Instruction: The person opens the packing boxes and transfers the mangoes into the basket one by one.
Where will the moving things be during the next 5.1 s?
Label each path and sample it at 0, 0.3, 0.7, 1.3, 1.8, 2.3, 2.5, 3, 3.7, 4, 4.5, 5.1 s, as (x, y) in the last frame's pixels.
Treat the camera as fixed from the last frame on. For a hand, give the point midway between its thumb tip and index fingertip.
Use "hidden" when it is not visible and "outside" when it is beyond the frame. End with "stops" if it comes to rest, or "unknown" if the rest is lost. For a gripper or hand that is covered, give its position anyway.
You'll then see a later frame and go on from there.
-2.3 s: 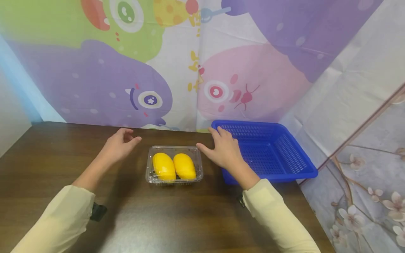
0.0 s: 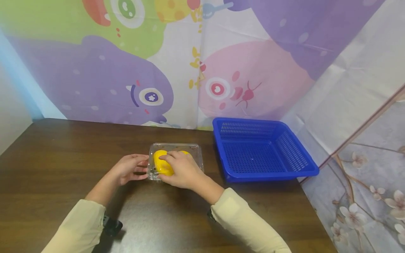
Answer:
right hand: (160, 165) (153, 170) (155, 171) (155, 171) (157, 172) (156, 172) (156, 172) (158, 172) (168, 171) (182, 169) (191, 169) (188, 170)

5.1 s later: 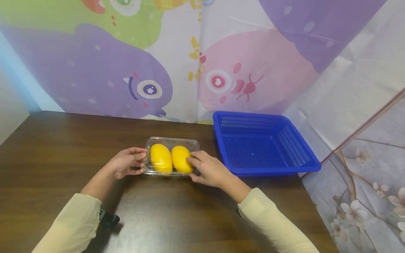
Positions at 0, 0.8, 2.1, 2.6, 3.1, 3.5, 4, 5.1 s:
clear plastic clamshell box: (172, 157) (172, 157) (171, 154) (171, 151) (171, 149) (171, 147) (171, 149) (170, 153)
left hand: (148, 152) (148, 152) (145, 134) (146, 124) (149, 122) (149, 125) (149, 126) (148, 132)
right hand: (187, 165) (188, 167) (198, 134) (198, 119) (197, 117) (196, 120) (196, 127) (193, 135)

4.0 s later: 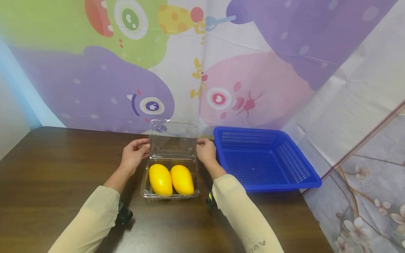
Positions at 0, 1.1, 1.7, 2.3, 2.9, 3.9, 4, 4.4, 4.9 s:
left hand: (150, 142) (148, 148) (149, 150) (146, 154) (146, 162) (148, 168) stops
right hand: (196, 142) (193, 150) (192, 151) (193, 148) (193, 151) (180, 164) (179, 166) (174, 171) (175, 175)

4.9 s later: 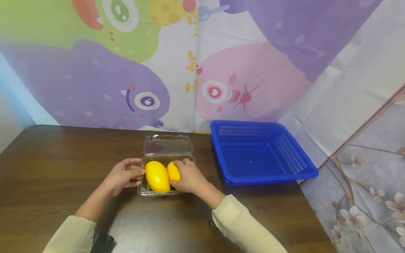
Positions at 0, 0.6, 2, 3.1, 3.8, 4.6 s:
yellow mango: (178, 175) (177, 175) (179, 165) (184, 158) (192, 154) (199, 152)
right hand: (172, 170) (174, 169) (176, 162) (183, 154) (191, 150) (196, 149)

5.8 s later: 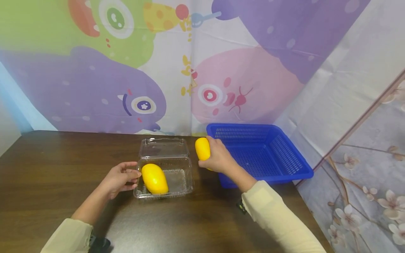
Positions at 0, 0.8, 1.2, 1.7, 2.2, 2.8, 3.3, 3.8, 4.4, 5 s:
yellow mango: (204, 152) (211, 150) (214, 149) (218, 148) (224, 148) (227, 148) (233, 150) (238, 151) (246, 152) (251, 154)
right hand: (202, 148) (208, 146) (211, 145) (215, 144) (219, 144) (223, 144) (229, 145) (233, 146) (240, 147) (245, 148)

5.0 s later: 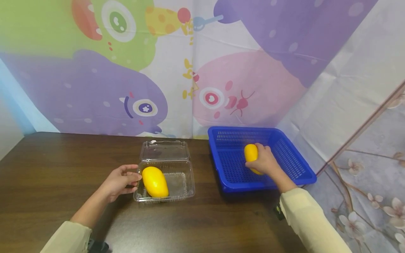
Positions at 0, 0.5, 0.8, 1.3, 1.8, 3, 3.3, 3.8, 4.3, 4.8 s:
yellow mango: (253, 157) (257, 159) (259, 160) (262, 161) (264, 161) (269, 163) stops
right hand: (247, 152) (250, 153) (252, 154) (255, 155) (257, 156) (262, 158) stops

